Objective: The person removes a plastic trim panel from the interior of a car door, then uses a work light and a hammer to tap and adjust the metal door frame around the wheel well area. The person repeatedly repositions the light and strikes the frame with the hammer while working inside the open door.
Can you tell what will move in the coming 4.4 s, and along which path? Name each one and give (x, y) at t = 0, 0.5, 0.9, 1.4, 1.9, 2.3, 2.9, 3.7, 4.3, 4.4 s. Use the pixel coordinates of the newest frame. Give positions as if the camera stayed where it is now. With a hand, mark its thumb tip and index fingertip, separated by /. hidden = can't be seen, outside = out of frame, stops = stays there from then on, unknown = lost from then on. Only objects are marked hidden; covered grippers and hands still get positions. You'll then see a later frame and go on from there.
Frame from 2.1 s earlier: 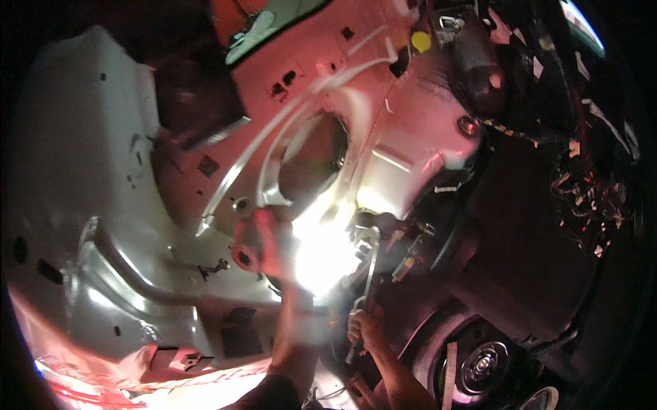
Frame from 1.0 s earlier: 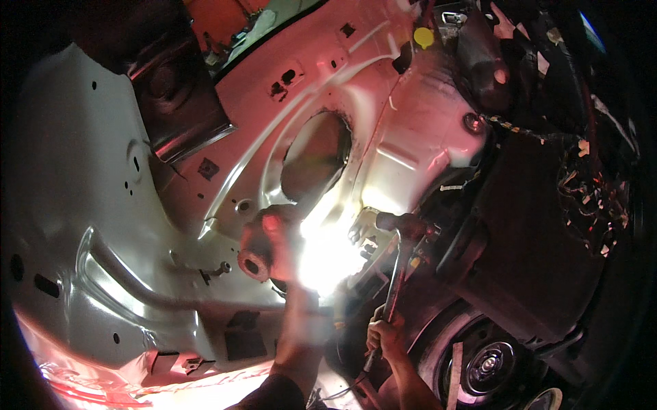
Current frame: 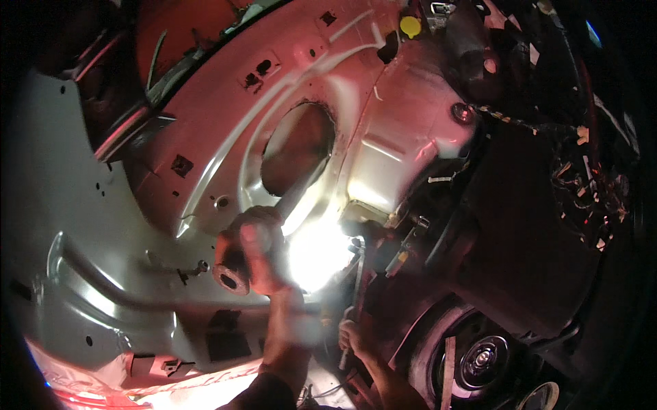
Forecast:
metal-handled hammer: (360, 287) (389, 287) (381, 284) (383, 283) (378, 267) (559, 301) (401, 269) (386, 290) (440, 277) (463, 279)
long steel chisel bar with round end: (281, 212) (275, 215) (274, 202) (283, 185) (290, 182) (299, 181) (272, 196) (279, 188) (292, 177) (295, 180)
left hand: (238, 222)/(257, 244) (223, 229)/(242, 243) (240, 200)/(259, 214) (256, 179)/(272, 191) (272, 172)/(278, 189) (271, 160)/(278, 187) (242, 188)/(248, 211) (252, 183)/(270, 200) (272, 169)/(284, 186) (270, 167)/(282, 185)
right hand: (342, 327)/(346, 321) (363, 330)/(371, 327) (357, 331)/(365, 329) (361, 330)/(367, 328) (353, 312)/(359, 309) (507, 281)/(500, 275) (359, 315)/(364, 315) (358, 335)/(364, 337) (398, 319)/(398, 318) (416, 319)/(414, 316)

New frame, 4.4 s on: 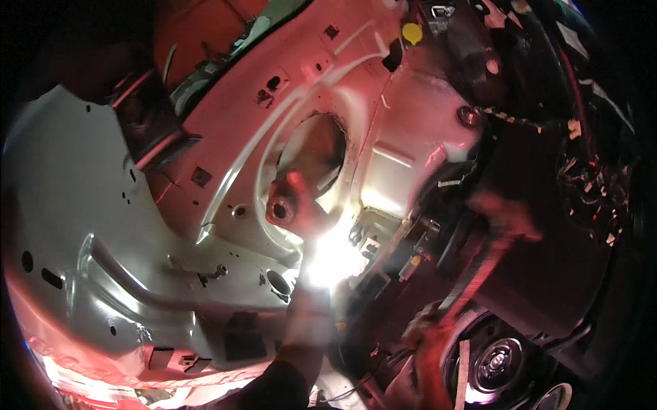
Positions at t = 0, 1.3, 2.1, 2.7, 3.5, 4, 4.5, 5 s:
metal-handled hammer: (473, 277) (418, 321) (397, 388) (377, 389) (380, 405) outside outside outside
long steel chisel bar with round end: (306, 184) (259, 263) outside outside (195, 368) (221, 360) (218, 373) outside
left hand: (282, 173)/(294, 190) (261, 285)/(263, 297) outside outside (194, 385)/(191, 386) (227, 373)/(220, 372) (220, 391)/(218, 389) outside
right hand: (427, 317)/(425, 315) (394, 358)/(399, 359) outside/(388, 409) (369, 378)/(376, 377) (381, 372)/(383, 376) unknown

